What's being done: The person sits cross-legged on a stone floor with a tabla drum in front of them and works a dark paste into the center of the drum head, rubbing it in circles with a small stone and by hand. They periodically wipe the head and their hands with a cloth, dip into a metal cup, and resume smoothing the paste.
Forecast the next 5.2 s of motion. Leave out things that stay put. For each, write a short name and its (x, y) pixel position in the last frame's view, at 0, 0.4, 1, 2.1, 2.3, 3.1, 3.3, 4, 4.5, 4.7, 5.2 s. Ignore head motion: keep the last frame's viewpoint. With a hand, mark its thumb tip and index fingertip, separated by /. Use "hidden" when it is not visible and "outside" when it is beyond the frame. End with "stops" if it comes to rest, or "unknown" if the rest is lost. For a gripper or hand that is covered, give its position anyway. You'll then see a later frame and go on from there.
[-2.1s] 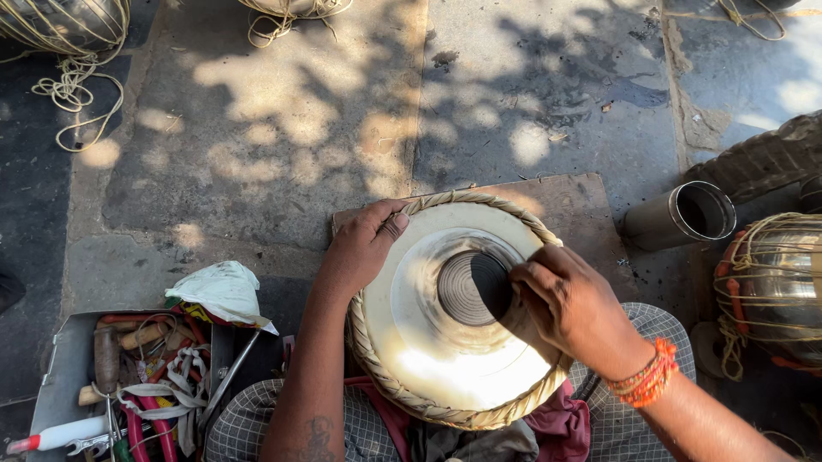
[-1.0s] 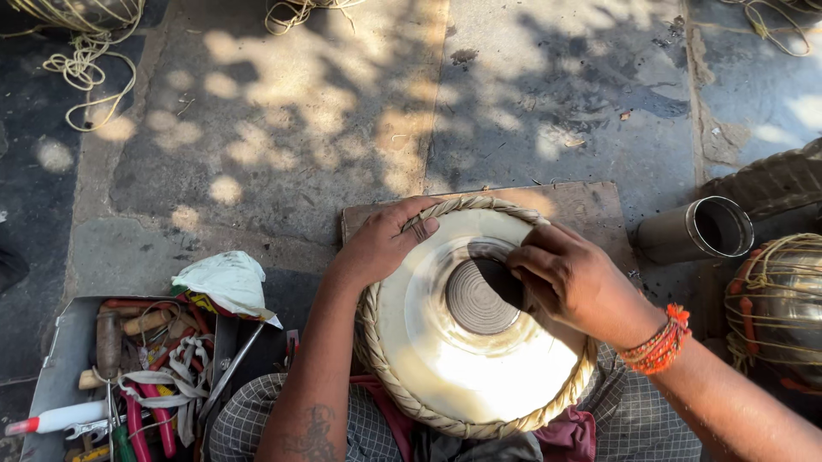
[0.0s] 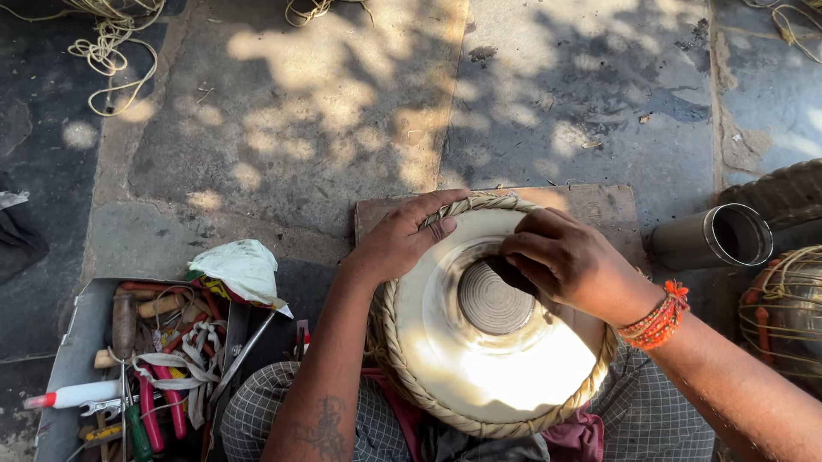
tabla drum with cream head and braided rim: (496, 314) (481, 310) (487, 317) (484, 316) (491, 317) (484, 310) (492, 315) (481, 307) (478, 301) (481, 302) (487, 307)
small dark grey wad: hidden hidden hidden hidden hidden hidden hidden hidden (565, 254) (551, 256) (558, 276)
left hand: (457, 224)/(465, 194) (441, 216)/(430, 199) (451, 227)/(457, 194) (447, 219)/(459, 196) (448, 222)/(463, 200) (446, 215)/(459, 192) (452, 220)/(465, 197) (440, 215)/(448, 190) (429, 181)/(399, 171) (461, 212)/(462, 177) (460, 214)/(467, 184)
right hand: (515, 269)/(506, 249) (534, 337)/(533, 316) (497, 262)/(488, 247) (509, 265)/(507, 249) (492, 274)/(483, 256) (515, 264)/(511, 246) (497, 267)/(490, 252) (533, 316)/(531, 299) (545, 257)/(550, 243) (526, 262)/(525, 247) (516, 288)/(506, 264)

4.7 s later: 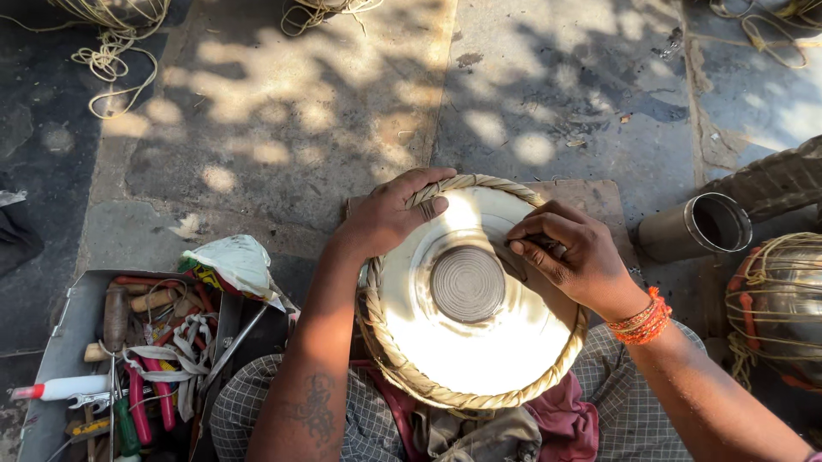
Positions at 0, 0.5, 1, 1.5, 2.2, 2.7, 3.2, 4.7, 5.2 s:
tabla drum with cream head and braided rim: (471, 293) (476, 294) (465, 290) (472, 289) (470, 289) (470, 288) (468, 287) (491, 288) (491, 288)
stained grey cloth: (478, 435) (478, 435) (478, 435) (478, 435) (478, 435) (478, 435) (478, 435) outside outside
small dark grey wad: (537, 244) (545, 262) (553, 282) hidden hidden hidden hidden (576, 272) (576, 272)
left hand: (449, 204)/(451, 173) (448, 205)/(455, 178) (422, 195)/(402, 194) (440, 201)/(445, 171) (431, 197)/(435, 171) (418, 199)/(417, 174) (417, 199)/(423, 178) (424, 447)/(407, 438) (500, 424)/(466, 403)
right hand: (513, 250)/(512, 236) (504, 275)/(493, 251) (528, 282)/(531, 270) (514, 284)/(510, 267) (504, 263)/(502, 248) (516, 319)/(519, 301) (516, 275)/(513, 260) outside/(480, 416) (541, 362)/(518, 364)

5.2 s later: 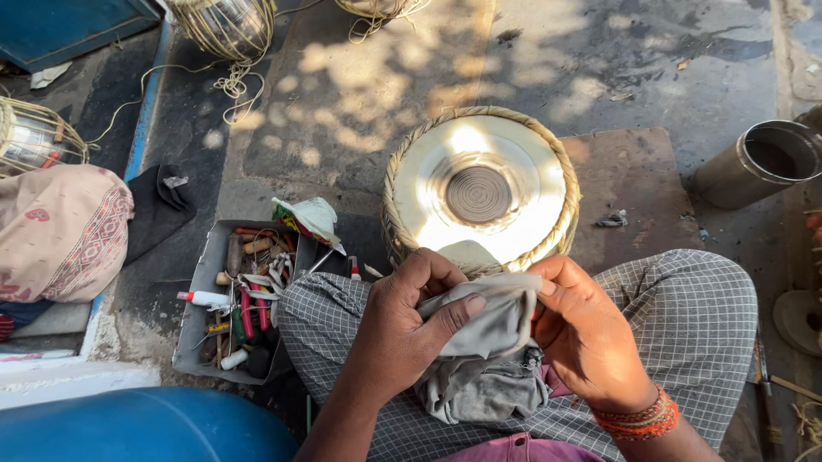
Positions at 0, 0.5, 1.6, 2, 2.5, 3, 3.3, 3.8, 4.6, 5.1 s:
tabla drum with cream head and braided rim: (480, 195) (480, 195) (480, 195) (480, 195) (492, 225) (489, 220) (493, 220) (496, 221) (483, 196) (483, 196)
stained grey cloth: (482, 334) (471, 338) (519, 324) (638, 324) (550, 296) (546, 221) (548, 230) (594, 292) (544, 349) (522, 344)
left hand: (481, 302)/(459, 291) (482, 278)/(470, 276) (533, 273)/(517, 260) (579, 329)/(564, 319) (443, 165)/(451, 145) (443, 170)/(445, 152) (440, 169)/(442, 150) (413, 182)/(410, 168) (508, 316)/(513, 325) (512, 266)/(513, 277)
right hand: (549, 282)/(530, 285) (525, 315)/(518, 300) (595, 310)/(554, 293) (710, 239)/(683, 207) (545, 208)/(522, 183) (581, 265)/(559, 239) (568, 278)/(554, 250) (637, 293)/(604, 274) (617, 328)/(598, 355) (574, 394)/(561, 390)

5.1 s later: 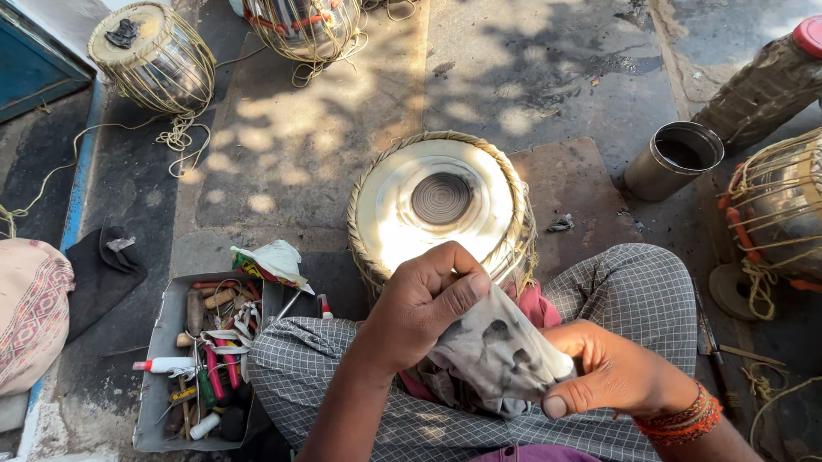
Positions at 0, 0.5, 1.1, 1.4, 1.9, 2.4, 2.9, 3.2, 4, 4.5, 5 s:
tabla drum with cream head and braided rim: (441, 216) (441, 216) (448, 248) (448, 246) (439, 235) (437, 231) (441, 237) (445, 242) (456, 245) (434, 227) (434, 227)
stained grey cloth: (498, 357) (538, 304) (530, 229) (557, 277) (562, 255) (534, 242) (522, 239) (521, 247) (539, 317) (540, 333) (514, 340)
left hand: (477, 283)/(480, 293) (545, 341)/(537, 341) (414, 183)/(395, 174) (423, 193)/(429, 171) (420, 206)/(428, 182) (417, 206)/(426, 180) (416, 199)/(426, 177) (416, 197)/(425, 176) (382, 211)/(372, 195) (497, 322)/(497, 325) (504, 295)/(496, 301)
right hand: (556, 398)/(543, 397) (554, 307)/(513, 285) (524, 230)/(511, 207) (539, 209)/(512, 181) (531, 228)/(506, 221) (542, 247)/(505, 234) (542, 268)/(522, 246) (534, 278)/(515, 246) (550, 305)/(524, 301) (561, 329)/(524, 321) (528, 361)/(495, 331)

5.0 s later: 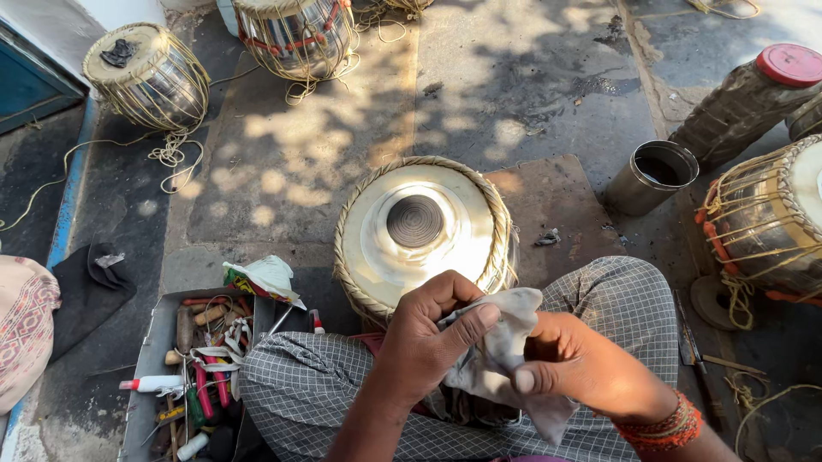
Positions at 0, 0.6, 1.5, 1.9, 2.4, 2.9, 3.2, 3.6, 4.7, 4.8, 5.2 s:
tabla drum with cream head and braided rim: (425, 241) (425, 241) (441, 261) (448, 272) (460, 280) (458, 281) (453, 278) (449, 265) (435, 246) (435, 246) (439, 255)
stained grey cloth: (503, 353) (508, 338) (516, 316) (515, 271) (437, 205) (461, 232) (448, 278) (508, 302) (502, 353) (515, 341) (474, 304)
left hand: (494, 309)/(486, 315) (456, 304)/(453, 309) (377, 257)/(355, 251) (395, 198)/(379, 184) (416, 209)/(421, 194) (413, 214)/(416, 197) (401, 210)/(403, 193) (369, 232)/(357, 215) (438, 318)/(445, 332) (510, 378)/(505, 360) (382, 206)/(368, 179)
right hand: (518, 374)/(486, 344) (561, 330)/(514, 316) (503, 236)/(496, 230) (528, 229)/(507, 216) (496, 249)/(470, 232) (525, 298)/(498, 270) (495, 346)/(472, 320) (579, 315)/(553, 334) (554, 345)/(506, 346) (550, 351)/(510, 362) (466, 321)/(449, 288)

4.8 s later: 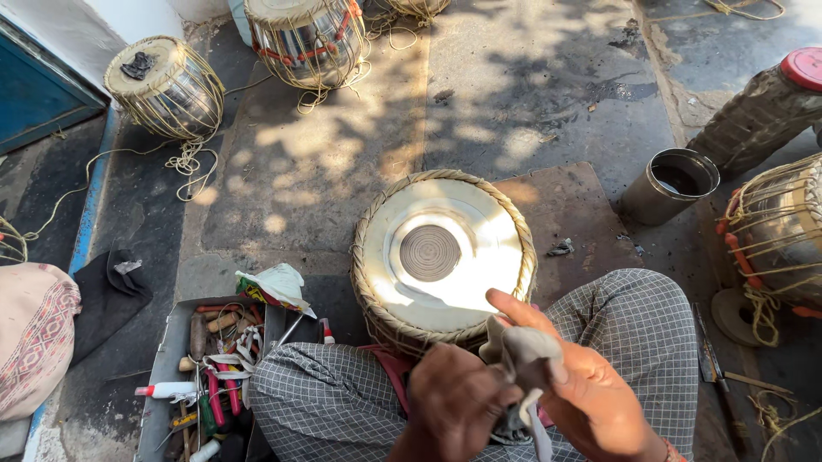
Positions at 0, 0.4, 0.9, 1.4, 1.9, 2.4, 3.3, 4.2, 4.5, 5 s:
tabla drum with cream head and braided rim: (444, 261) (448, 266) (449, 267) (463, 273) (461, 272) (454, 272) (445, 283) (454, 275) (455, 279) (459, 279)
stained grey cloth: (524, 363) (483, 319) (483, 242) (458, 236) (471, 278) (540, 386) (552, 362) stops
small dark grey wad: (560, 248) (560, 248) (560, 248) (560, 248) (560, 248) (560, 248) (560, 228) (697, 177) hidden hidden
left hand: (520, 395)/(515, 376) (392, 216)/(377, 189) (397, 206)/(380, 184) (410, 233)/(406, 206) (403, 231)/(399, 205) (391, 221)/(389, 199) (395, 234)/(401, 210) (409, 232)/(415, 206) (412, 226)/(419, 202) (423, 216)/(427, 191)
right hand: (562, 368)/(520, 378) (476, 333)/(459, 299) (502, 246)/(494, 232) (534, 291)/(503, 268) (528, 339)/(503, 311) (587, 416)/(594, 416) (548, 246)/(558, 238) (686, 150)/(702, 166) (679, 138)/(712, 157) (660, 150)/(674, 142)

